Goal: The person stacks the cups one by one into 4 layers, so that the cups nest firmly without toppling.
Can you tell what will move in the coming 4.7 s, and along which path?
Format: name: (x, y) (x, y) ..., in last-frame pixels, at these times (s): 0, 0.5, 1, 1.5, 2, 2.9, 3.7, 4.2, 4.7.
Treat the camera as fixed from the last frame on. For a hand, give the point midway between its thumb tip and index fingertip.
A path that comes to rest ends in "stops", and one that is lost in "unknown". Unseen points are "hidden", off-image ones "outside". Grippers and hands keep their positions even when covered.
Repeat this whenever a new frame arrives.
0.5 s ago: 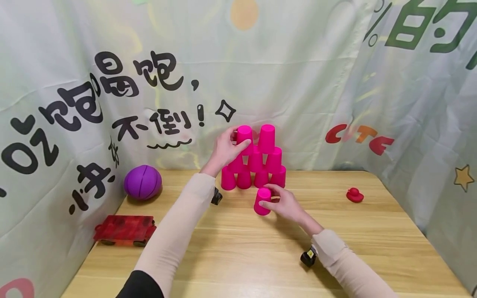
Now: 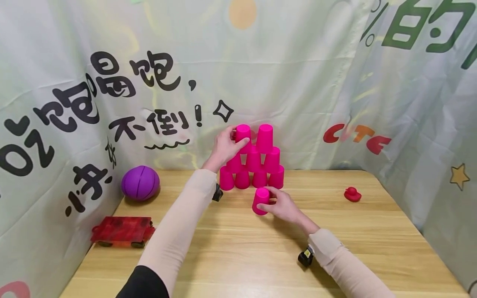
pink plastic cup: (261, 201) (260, 201) (261, 201) (262, 197) (265, 175) (263, 119) (255, 115) stops
left hand: (248, 133) (248, 133) (245, 134) (236, 146) (237, 150) stops
right hand: (263, 199) (263, 200) (264, 200) (267, 195) (269, 172) (267, 116) (259, 110) stops

